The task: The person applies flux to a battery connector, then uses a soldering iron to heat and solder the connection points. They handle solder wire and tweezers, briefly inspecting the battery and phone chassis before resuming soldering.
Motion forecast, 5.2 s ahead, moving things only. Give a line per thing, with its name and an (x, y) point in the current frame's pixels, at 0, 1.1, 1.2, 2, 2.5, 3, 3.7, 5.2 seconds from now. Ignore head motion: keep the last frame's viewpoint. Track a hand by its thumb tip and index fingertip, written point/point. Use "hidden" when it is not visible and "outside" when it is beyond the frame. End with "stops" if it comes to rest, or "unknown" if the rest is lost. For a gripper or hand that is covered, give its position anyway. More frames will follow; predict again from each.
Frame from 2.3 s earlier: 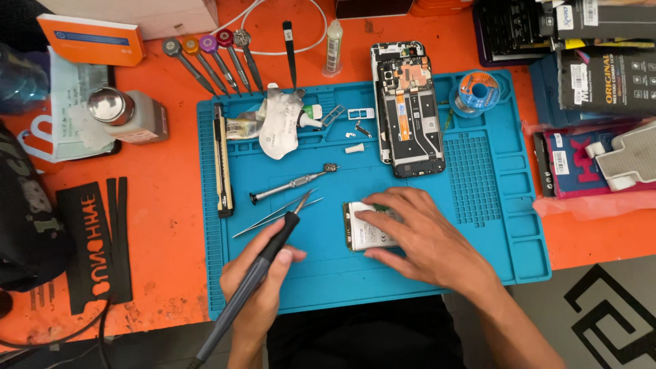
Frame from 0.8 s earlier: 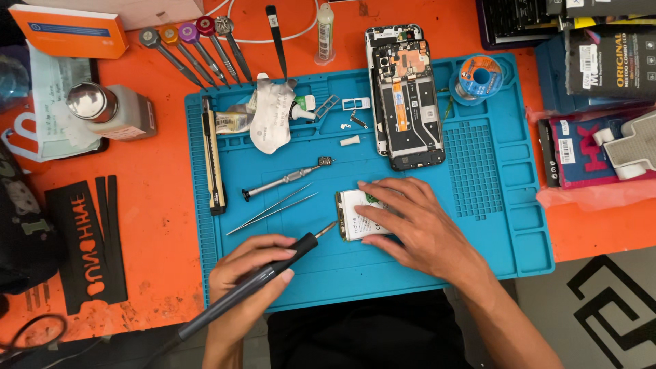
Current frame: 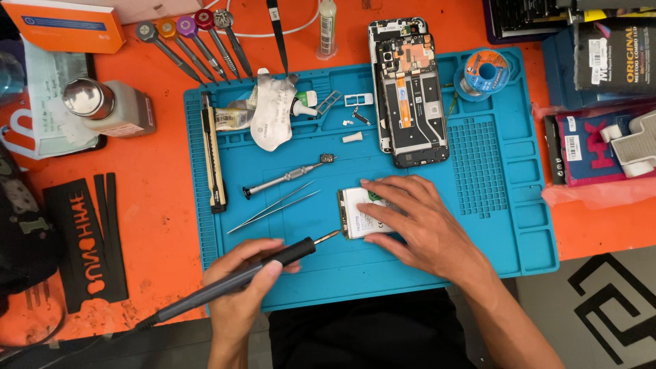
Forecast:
left hand: (279, 262)/(281, 241) (295, 270)/(289, 248) (295, 270)/(290, 257) stops

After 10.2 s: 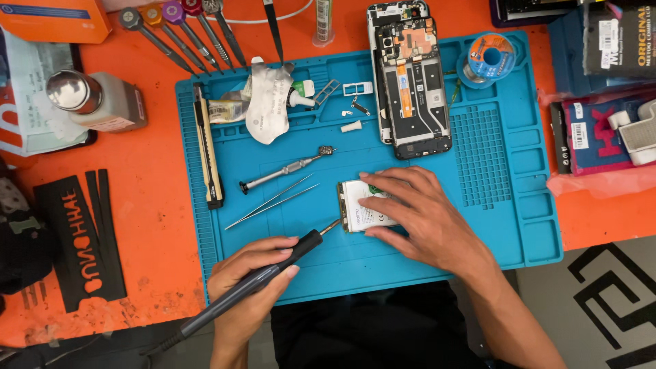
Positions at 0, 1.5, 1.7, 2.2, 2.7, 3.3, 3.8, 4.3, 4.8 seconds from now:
soldering iron with grey and black handle: (261, 276) (260, 276) (260, 278) (261, 277) (262, 275) (260, 277) (262, 275) (257, 275) (249, 271)
left hand: (297, 268)/(291, 253) (295, 268)/(289, 255) (294, 269)/(288, 255) (296, 267)/(290, 254) (298, 266)/(292, 252) (295, 267)/(287, 253) (297, 266)/(291, 252) (293, 267)/(286, 253) (278, 264)/(267, 250)

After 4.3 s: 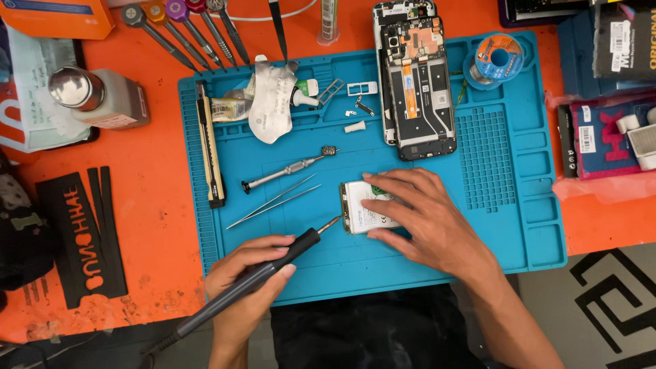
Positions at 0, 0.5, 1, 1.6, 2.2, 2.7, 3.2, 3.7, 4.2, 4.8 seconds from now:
soldering iron with grey and black handle: (258, 275) (250, 270) (193, 260) (184, 258) (250, 269) (249, 268) (249, 269) stops
silver metal tweezers: (272, 204) (272, 204) (272, 204) (293, 170) (414, 216) (408, 229) (408, 227) (439, 181) (374, 95) (361, 99)
left hand: (294, 267)/(287, 253) (279, 264)/(269, 250) (214, 248)/(196, 235) (200, 251)/(183, 239) (275, 256)/(265, 241) stops
right hand: (367, 236)/(363, 204) (367, 236)/(364, 203) (346, 219)/(342, 205) (340, 180)/(320, 159) (392, 223)/(394, 209) (385, 233)/(388, 222) (388, 231)/(388, 222) (399, 190)/(401, 176) (356, 103)/(354, 99) (342, 108)/(340, 100)

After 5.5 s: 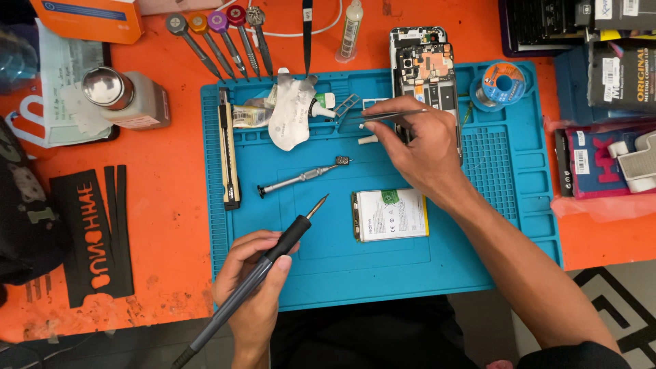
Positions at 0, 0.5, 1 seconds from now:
silver metal tweezers: (387, 115) (402, 122) (483, 161)
right hand: (367, 120)/(366, 113) (378, 128)/(378, 118) (463, 168)/(470, 153)

